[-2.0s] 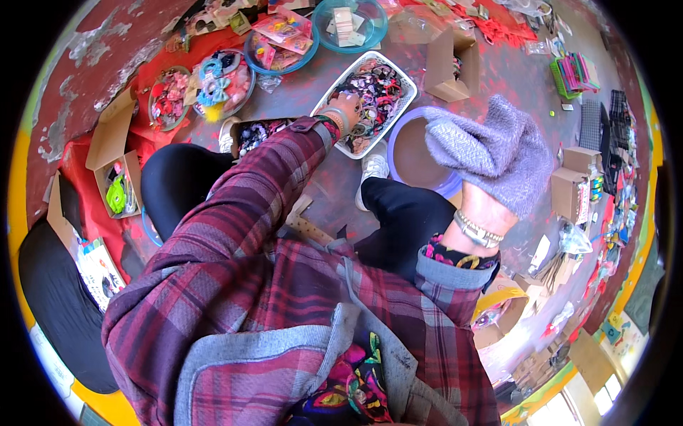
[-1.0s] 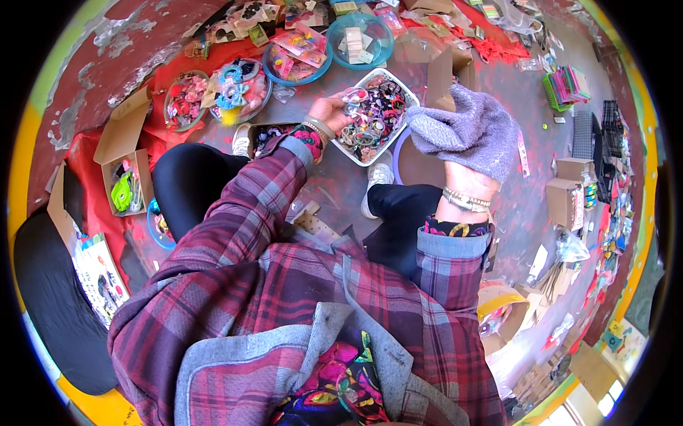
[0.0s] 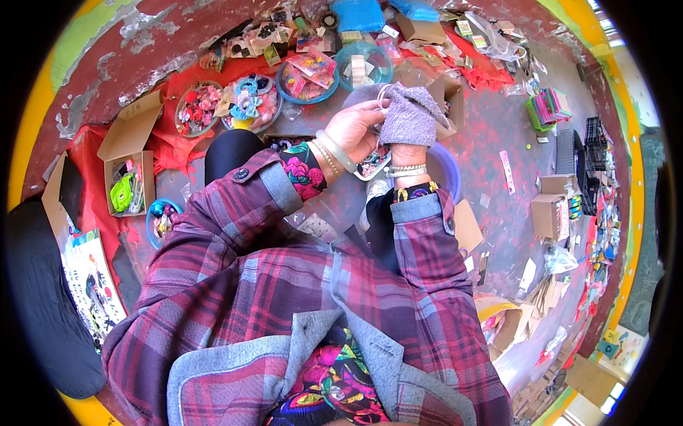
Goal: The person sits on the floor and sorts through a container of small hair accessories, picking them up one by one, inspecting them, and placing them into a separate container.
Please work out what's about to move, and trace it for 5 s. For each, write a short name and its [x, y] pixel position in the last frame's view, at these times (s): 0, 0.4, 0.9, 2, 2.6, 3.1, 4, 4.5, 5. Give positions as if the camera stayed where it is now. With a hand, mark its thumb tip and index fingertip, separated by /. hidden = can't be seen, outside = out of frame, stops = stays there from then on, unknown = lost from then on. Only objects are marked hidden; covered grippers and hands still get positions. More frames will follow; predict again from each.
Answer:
fuzzy purple cloth: [409, 115] [406, 105] [383, 113] [397, 115] [416, 127] [404, 124] [452, 140] [472, 140] [481, 138]
bunch of pink and white hair ties: [382, 102] [371, 107] [356, 78] [357, 132] [298, 127] hidden hidden hidden hidden
left hand: [386, 109]/[397, 101] [363, 94]/[373, 89] [348, 69]/[358, 63] [366, 112]/[376, 117] [297, 128]/[299, 128] [291, 142]/[286, 141] [314, 159]/[314, 153] [364, 140]/[363, 137] [372, 124]/[381, 109]
right hand: [385, 107]/[389, 94] [414, 87]/[399, 81] [370, 86]/[368, 88] [376, 108]/[380, 100] [424, 99]/[414, 104] [410, 95]/[398, 98] [487, 134]/[468, 120] [495, 127]/[486, 116] [510, 133]/[496, 114]

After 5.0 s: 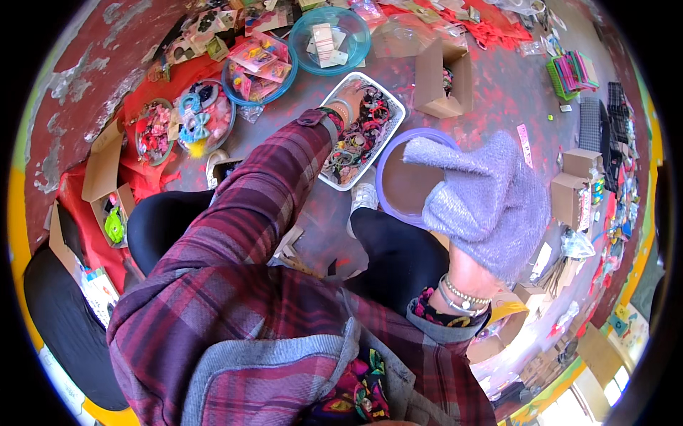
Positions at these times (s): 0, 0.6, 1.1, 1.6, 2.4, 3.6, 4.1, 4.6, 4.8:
fuzzy purple cloth: [489, 200] [475, 218] [460, 232] [409, 200] [356, 153] [329, 167] [321, 162] [288, 197] [325, 168]
bunch of dark beaded hair ties: hidden [350, 111] [325, 132] [312, 201] [279, 191] [267, 177] [244, 170] [233, 179] [259, 182]
left hand: [351, 109]/[361, 87] [344, 114]/[345, 105] [311, 126]/[328, 110] [293, 197]/[324, 175] [287, 199]/[303, 185] [268, 183]/[281, 179] [239, 165]/[249, 144] [253, 183]/[265, 159] [268, 184]/[283, 162]
right hand: [541, 198]/[525, 161] [531, 203]/[517, 167] [466, 191]/[450, 169] [370, 169]/[368, 154] [312, 140]/[318, 123] [290, 152]/[289, 129] [280, 163]/[278, 116] [238, 193]/[237, 155] [278, 169]/[287, 146]

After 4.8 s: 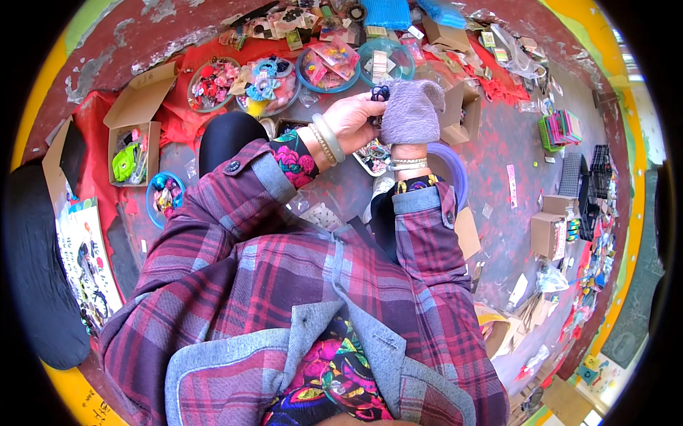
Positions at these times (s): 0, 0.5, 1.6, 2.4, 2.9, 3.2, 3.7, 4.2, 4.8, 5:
fuzzy purple cloth: [412, 112] [428, 116] [470, 132] [493, 149] [487, 146] [483, 148] [480, 147] [444, 125] [424, 119] [422, 117]
bunch of dark beaded hair ties: [379, 101] [309, 99] hidden hidden hidden hidden hidden hidden hidden hidden
bunch of black and multicolored hair ties: hidden hidden hidden hidden hidden [378, 120] [391, 105] [414, 119] [394, 113] [392, 115]
left hand: [388, 101]/[398, 95] [305, 87]/[315, 84] [307, 149]/[306, 145] [375, 137]/[388, 126] [376, 128]/[381, 120] [378, 118]/[383, 116] [391, 104]/[404, 105] [425, 121]/[435, 117] [392, 102]/[416, 114] [381, 94]/[405, 104]
right hand: [384, 104]/[391, 95] [448, 93]/[435, 86] [509, 140]/[492, 116] [522, 140]/[501, 119] [520, 138]/[496, 115] [512, 136]/[493, 116] [503, 129]/[489, 118] [432, 121]/[430, 106] [408, 107]/[409, 95] [406, 101]/[406, 91]

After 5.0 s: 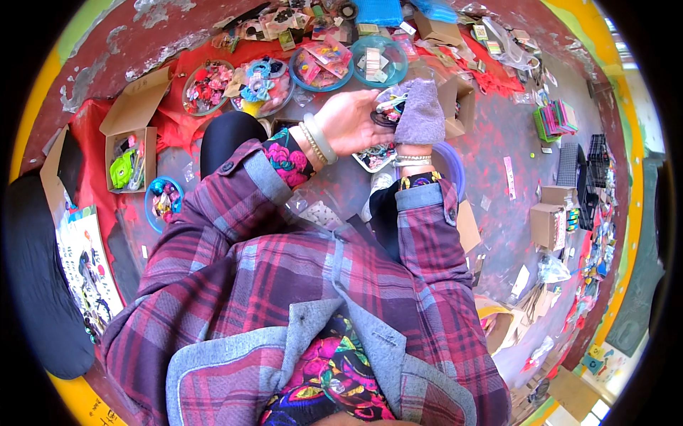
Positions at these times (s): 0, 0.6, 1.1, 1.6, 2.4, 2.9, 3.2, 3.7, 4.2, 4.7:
fuzzy purple cloth: [418, 112] [407, 115] [418, 102] [439, 115] [429, 118] [457, 123] [474, 133] [491, 150] [486, 150] [484, 145]
bunch of black and multicolored hair ties: [388, 110] [377, 113] [372, 105] [343, 101] hidden hidden hidden hidden hidden hidden
left hand: [377, 89]/[401, 99] [370, 80]/[407, 94] [362, 79]/[386, 88] [333, 79]/[357, 81] [285, 126]/[287, 126] [324, 146]/[323, 143] [322, 150]/[321, 139] [364, 146]/[365, 145] [369, 154]/[376, 145] [386, 120]/[390, 120]
right hand: [402, 97]/[402, 86] [398, 102]/[391, 85] [424, 94]/[406, 74] [469, 101]/[447, 83] [473, 104]/[452, 88] [504, 115]/[486, 96] [526, 130]/[506, 118] [528, 149]/[515, 136] [516, 143]/[507, 129] [513, 133]/[505, 123]

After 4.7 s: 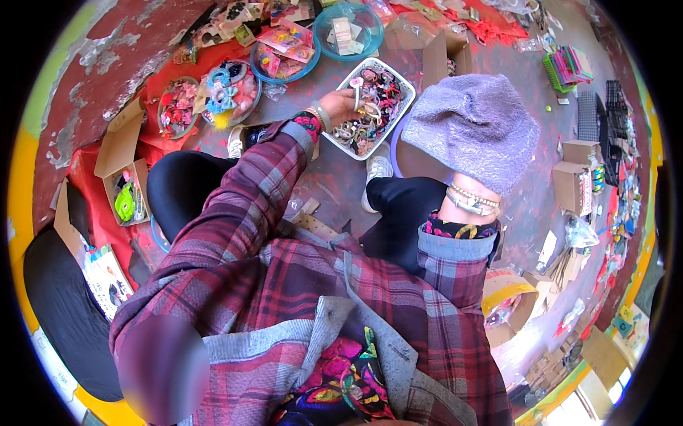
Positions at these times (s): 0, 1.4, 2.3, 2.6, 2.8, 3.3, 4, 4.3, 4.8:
fuzzy purple cloth: [474, 128] [376, 89] [369, 98] [384, 90] [386, 95] [385, 97] [373, 97] [383, 91] [414, 110]
bunch of gray hair ties with charms: [364, 104] hidden [347, 109] [329, 95] [329, 98] [319, 118] [324, 91] [301, 81] [244, 116]
left hand: [361, 101]/[366, 98] [353, 113]/[357, 84] [330, 97]/[337, 85] [319, 96]/[328, 81] [317, 92]/[322, 80] [311, 92]/[317, 78] [288, 67]/[322, 57] [268, 62]/[300, 50] [225, 105]/[244, 99]
right hand: [514, 105]/[500, 94] [374, 60]/[355, 62] [354, 59]/[347, 68] [392, 57]/[382, 58] [394, 60]/[383, 58] [397, 60]/[372, 62] [335, 69]/[327, 55] [347, 70]/[343, 51] [389, 81]/[384, 70]

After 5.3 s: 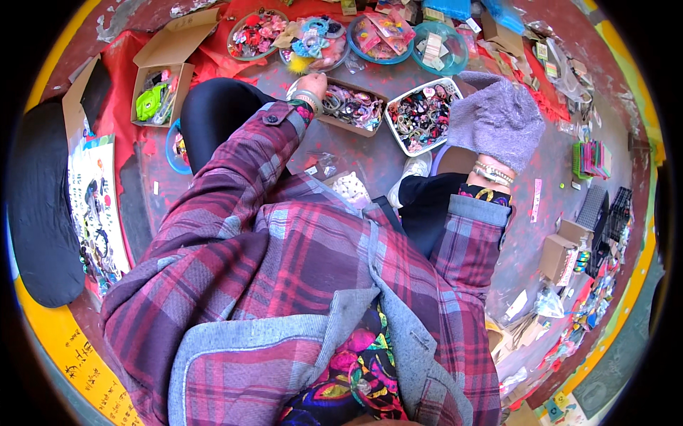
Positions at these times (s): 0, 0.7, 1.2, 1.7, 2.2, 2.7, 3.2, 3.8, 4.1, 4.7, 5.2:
fuzzy purple cloth: [496, 120] [499, 123] [522, 146] [549, 171] [542, 169] [542, 169] [536, 167] [533, 158] [532, 156] [500, 139] [494, 117]
bunch of mint and blue hair ties: hidden hidden hidden hidden hidden hidden [421, 132] [424, 112] [425, 100] [515, 70] [489, 66]
left hand: [325, 74]/[323, 79] [332, 110]/[335, 106] [359, 102]/[359, 99] [367, 117]/[371, 115] [407, 125]/[406, 124] [411, 149]/[416, 146] [420, 127]/[419, 122] [422, 104]/[425, 104] [422, 103]/[430, 101] [502, 66]/[521, 77] [476, 77]/[490, 70]
right hand: [495, 89]/[487, 86] [487, 96]/[492, 90] [522, 118]/[528, 130] [541, 144]/[547, 143] [565, 165]/[556, 144] [561, 170]/[551, 149] [558, 161]/[550, 140] [531, 138]/[531, 126] [524, 132]/[524, 125] [490, 115]/[492, 115] [478, 84]/[482, 73]

